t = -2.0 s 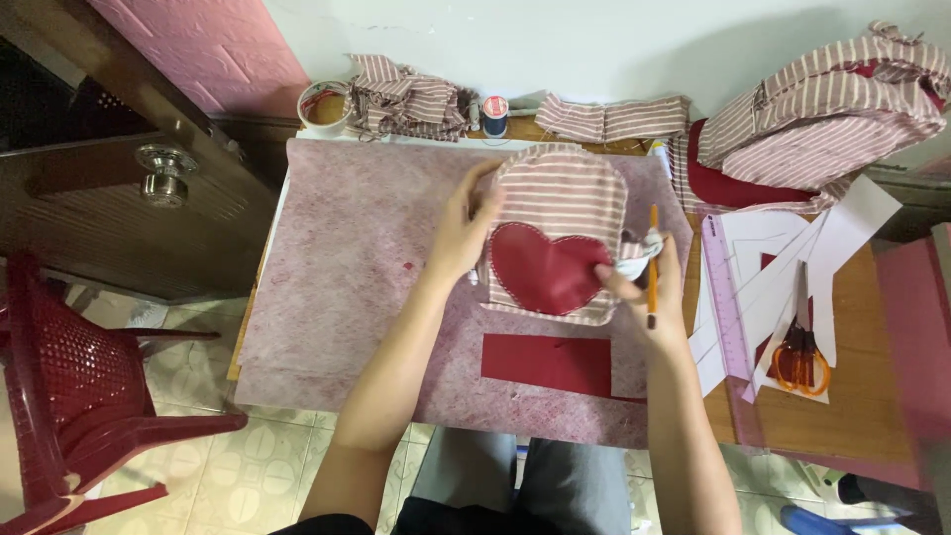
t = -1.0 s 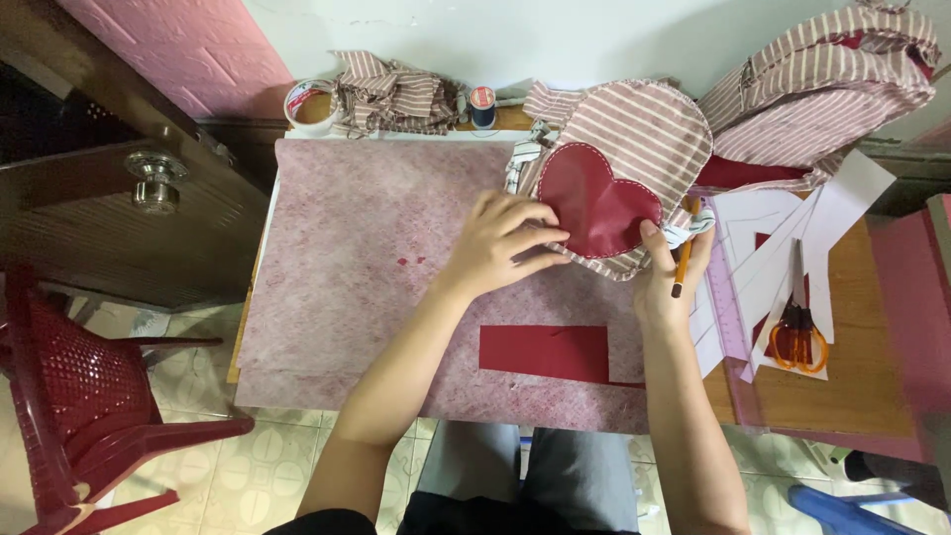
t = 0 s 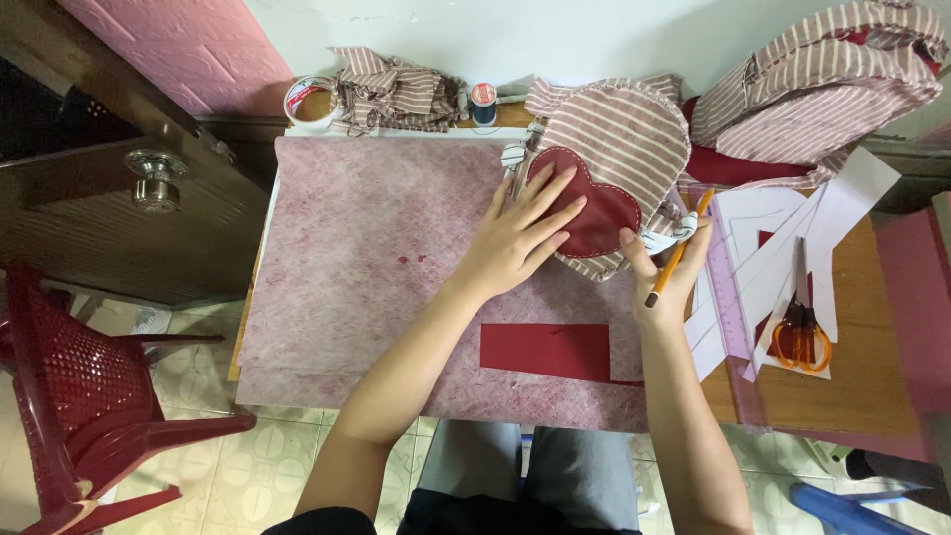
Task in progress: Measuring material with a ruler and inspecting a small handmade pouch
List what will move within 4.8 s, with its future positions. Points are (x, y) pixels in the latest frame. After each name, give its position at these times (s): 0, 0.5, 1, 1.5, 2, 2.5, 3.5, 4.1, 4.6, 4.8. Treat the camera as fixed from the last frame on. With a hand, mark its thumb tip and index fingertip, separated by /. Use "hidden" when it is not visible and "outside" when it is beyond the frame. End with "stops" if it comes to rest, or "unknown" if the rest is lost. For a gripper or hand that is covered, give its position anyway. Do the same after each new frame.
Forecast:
small striped pouch with red heart: (609, 175) (579, 190) (567, 196) (569, 198) (567, 195) (569, 196) (566, 196) (618, 176) (621, 171) (627, 175)
orange pencil: (678, 250) (663, 250) (658, 251) (659, 250) (659, 248) (659, 249) (658, 251) (692, 266) (698, 266) (701, 267)
left hand: (568, 233)/(589, 201) (552, 221)/(543, 172) (547, 220)/(527, 201) (549, 222)/(535, 202) (549, 223)/(545, 208) (550, 223)/(551, 209) (550, 228)/(555, 220) (509, 241)/(503, 220) (544, 243)/(536, 215) (549, 254)/(545, 238)
right hand: (620, 228)/(671, 225) (596, 246)/(654, 240) (594, 251)/(653, 243) (595, 248)/(653, 243) (594, 248)/(652, 241) (594, 247)/(652, 239) (593, 249)/(650, 238) (666, 216)/(683, 208) (678, 215)/(675, 201) (693, 207)/(659, 183)

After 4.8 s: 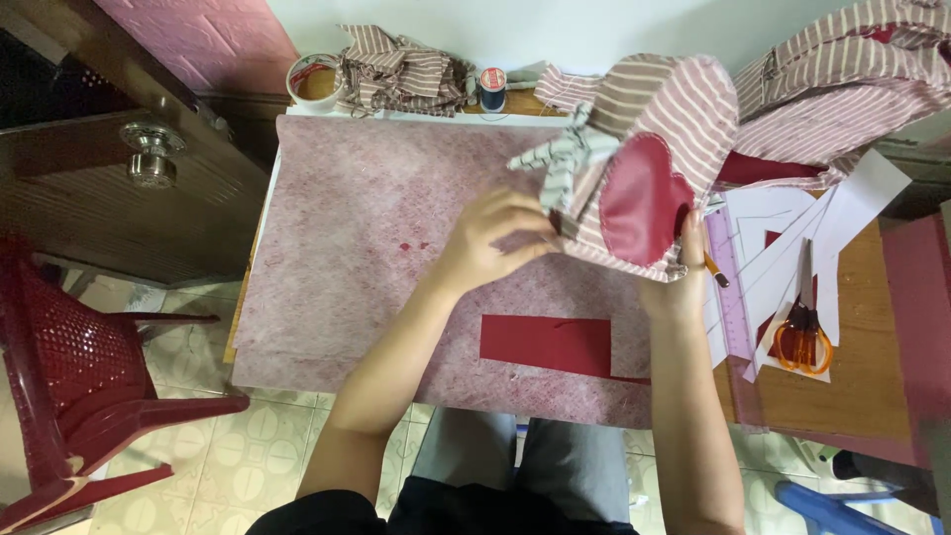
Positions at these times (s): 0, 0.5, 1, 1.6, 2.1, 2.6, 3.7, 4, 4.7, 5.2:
small striped pouch with red heart: (643, 168) (694, 188) (688, 184) (683, 176) (669, 175) (666, 172) (593, 235) (589, 242) (567, 211) (610, 200)
orange pencil: (712, 266) (732, 287) (726, 285) (724, 281) (718, 277) (716, 275) (678, 231) (676, 200) (661, 245) (706, 275)
left hand: (560, 246)/(557, 230) (568, 249)/(559, 243) (552, 238)/(544, 230) (568, 254)/(552, 236) (565, 269)/(553, 257) (563, 262)/(540, 251) (482, 195)/(496, 205) (480, 209)/(483, 218) (479, 167)/(481, 188) (497, 176)/(502, 181)
right hand: (708, 204)/(673, 178) (734, 241)/(699, 221) (724, 234)/(690, 220) (720, 225)/(687, 205) (708, 221)/(682, 199) (702, 224)/(682, 202) (621, 234)/(651, 204) (620, 232)/(658, 217) (602, 258)/(660, 233) (654, 212)/(671, 202)

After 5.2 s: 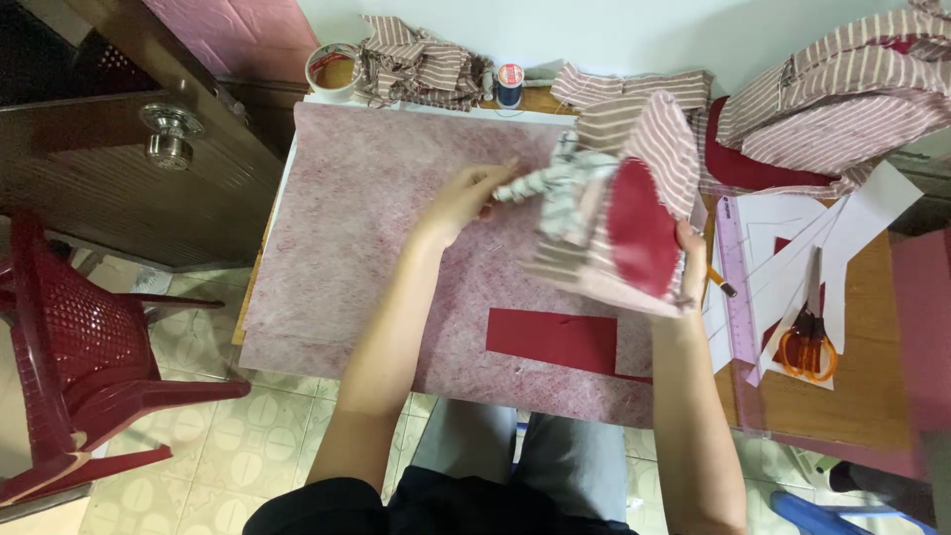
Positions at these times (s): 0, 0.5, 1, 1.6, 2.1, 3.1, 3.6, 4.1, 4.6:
small striped pouch with red heart: (624, 201) (710, 210) (609, 203) (571, 187) (485, 158) (535, 201) (552, 206) (550, 220) (560, 216)
orange pencil: (718, 279) (619, 212) (700, 277) (686, 263) (678, 257) (694, 261) (668, 259) (645, 257) (642, 261)
left hand: (513, 172)/(517, 177) (540, 178)/(545, 196) (504, 148)/(544, 148) (504, 153)/(503, 138) (483, 152)/(484, 131) (460, 151)/(453, 144) (489, 160)/(487, 151) (509, 187)/(519, 181) (572, 298)/(584, 294)
right hand: (668, 214)/(685, 205) (697, 225)/(698, 229) (680, 238)/(697, 244) (616, 277)/(664, 257) (618, 248)/(655, 255) (684, 261)/(664, 251) (599, 265)/(647, 260) (585, 270)/(618, 265) (591, 259)/(602, 242)

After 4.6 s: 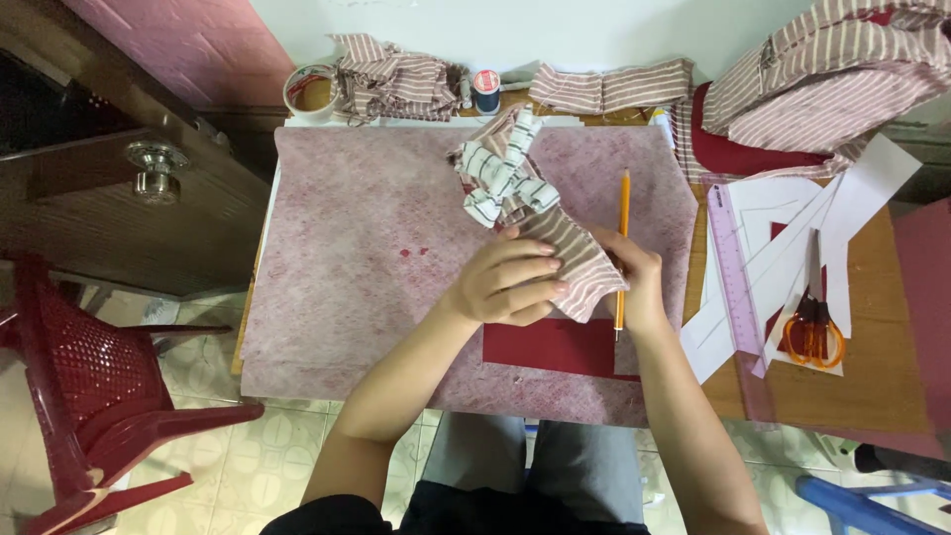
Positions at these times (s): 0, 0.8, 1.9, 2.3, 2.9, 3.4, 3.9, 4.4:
small striped pouch with red heart: (535, 215) (559, 192) (561, 231) (553, 219) (542, 200) (535, 200) (546, 204) (518, 254)
orange pencil: (623, 253) (616, 250) (663, 251) (654, 246) (650, 240) (629, 199) (640, 200) (609, 218)
left hand: (552, 297)/(563, 291) (542, 262)/(552, 264) (519, 202)/(515, 150) (500, 178)/(499, 141) (485, 171)/(474, 133) (486, 169)/(461, 114) (478, 180)/(479, 134) (447, 190)/(496, 154)
right hand: (572, 255)/(582, 237) (557, 278)/(586, 221) (625, 244)/(649, 183) (597, 239)/(640, 181) (596, 230)/(645, 170) (586, 192)/(609, 148) (595, 190)/(624, 146) (561, 219)/(575, 171)

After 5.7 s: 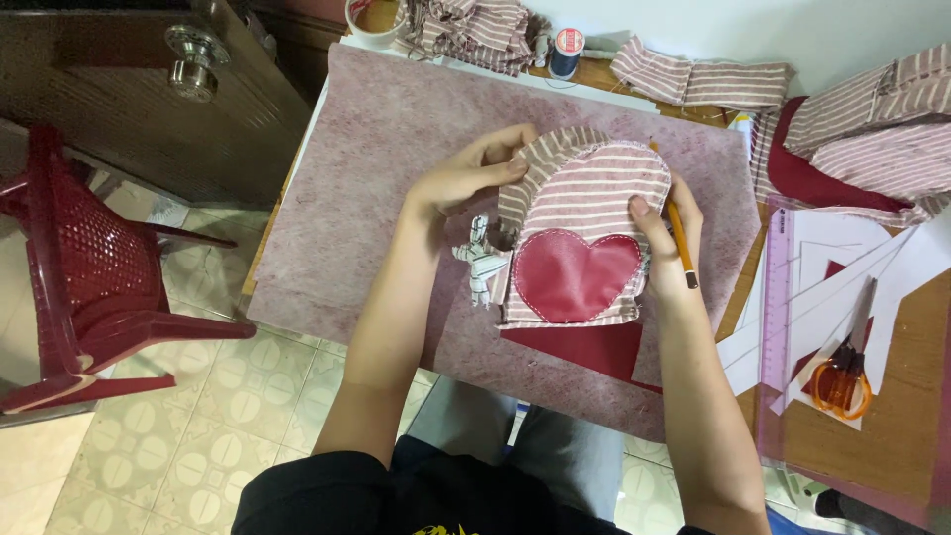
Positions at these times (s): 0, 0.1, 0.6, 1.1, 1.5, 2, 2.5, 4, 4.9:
small striped pouch with red heart: (576, 230) (577, 229) (575, 228) (584, 220) (581, 234) (590, 206) (590, 197) (593, 210) (591, 211)
orange pencil: (676, 223) (674, 221) (667, 224) (682, 213) (679, 215) (704, 211) (702, 225) (700, 228) (688, 225)
left hand: (530, 169)/(550, 157) (530, 161)/(544, 157) (534, 159)/(535, 159) (526, 154)/(530, 158) (532, 171)/(543, 173) (541, 146)/(551, 127) (559, 169)/(583, 117) (582, 194)/(597, 206) (571, 189)/(591, 135)
right hand: (627, 195)/(642, 159) (626, 196)/(642, 161) (623, 205)/(634, 175) (649, 195)/(660, 161) (672, 197)/(652, 175) (672, 193)/(692, 171) (659, 215)/(700, 171) (675, 203)/(662, 180) (624, 232)/(666, 172)

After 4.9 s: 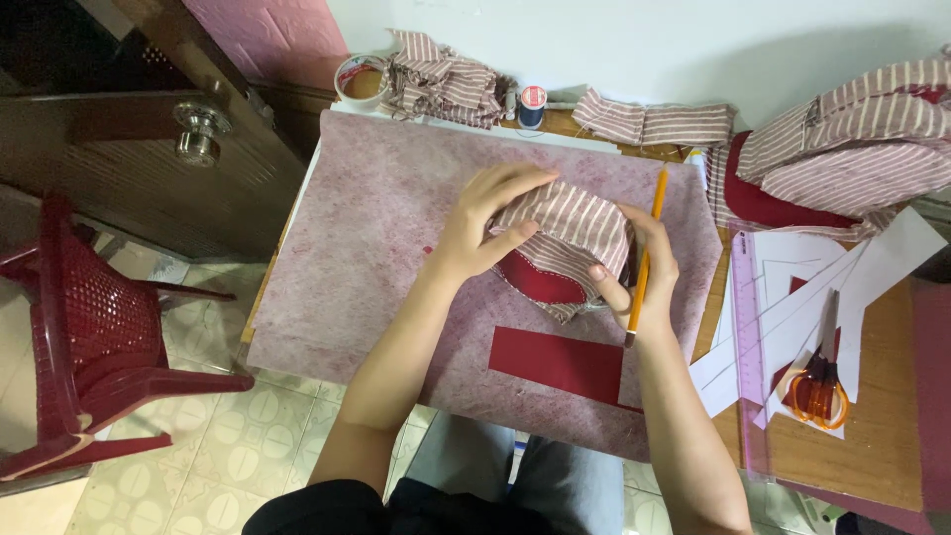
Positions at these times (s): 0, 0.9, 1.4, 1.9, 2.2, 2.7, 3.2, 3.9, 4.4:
small striped pouch with red heart: (559, 245) (558, 249) (557, 248) (556, 251) (556, 252) (559, 239) (550, 283) (502, 249) (500, 246)
orange pencil: (646, 253) (650, 255) (649, 256) (649, 258) (650, 258) (662, 250) (661, 260) (584, 259) (580, 261)
left hand: (537, 227)/(550, 179) (513, 208)/(544, 187) (528, 227)/(548, 182) (533, 232)/(554, 185) (536, 235)/(554, 185) (500, 222)/(526, 136) (490, 351)/(472, 303) (474, 332)/(450, 293) (472, 340)/(429, 292)
right hand: (591, 262)/(623, 207) (623, 276)/(619, 210) (604, 259)/(611, 209) (602, 262)/(611, 212) (601, 262)/(611, 210) (613, 253)/(640, 195) (637, 223)/(615, 206) (525, 298)/(553, 218) (524, 291)/(560, 209)

